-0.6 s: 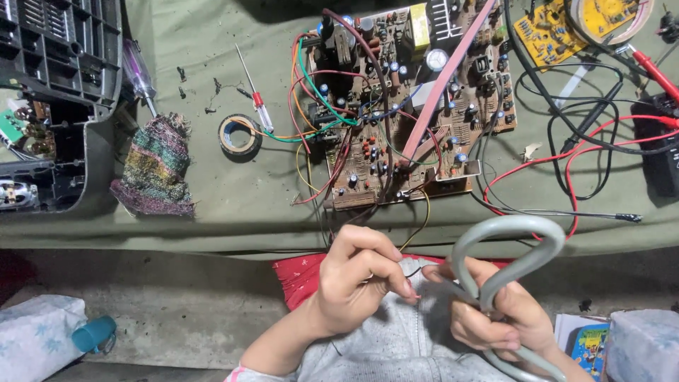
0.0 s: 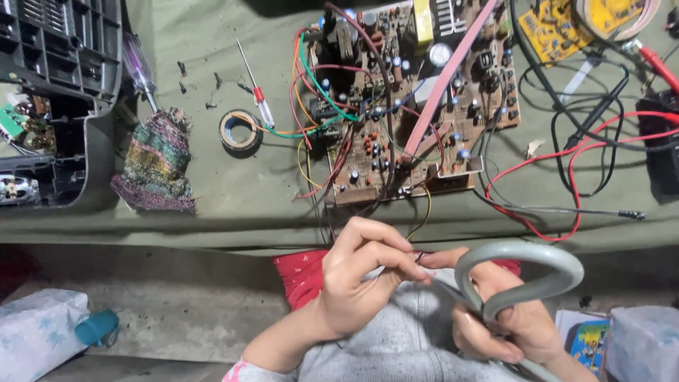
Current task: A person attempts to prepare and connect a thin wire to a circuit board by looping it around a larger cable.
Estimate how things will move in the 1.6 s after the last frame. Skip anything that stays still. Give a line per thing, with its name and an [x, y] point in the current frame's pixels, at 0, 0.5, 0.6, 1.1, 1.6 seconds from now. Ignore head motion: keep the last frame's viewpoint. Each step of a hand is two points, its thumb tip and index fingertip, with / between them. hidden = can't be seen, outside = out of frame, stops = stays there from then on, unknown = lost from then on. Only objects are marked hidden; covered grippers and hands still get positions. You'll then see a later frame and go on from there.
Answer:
large grey-handled scissors: [494, 305] [493, 302] [493, 301] [510, 303] [506, 314]
thin black wire: [417, 259] [424, 262] [424, 264] [433, 261] [431, 272]
left hand: [417, 269]/[414, 270] [422, 261]/[418, 273] [421, 262]/[416, 272] [424, 274]/[407, 240] [422, 282]/[397, 250]
right hand: [512, 303]/[426, 262] [495, 304]/[433, 288] [495, 302]/[432, 288] [520, 297]/[442, 260] [515, 312]/[446, 273]

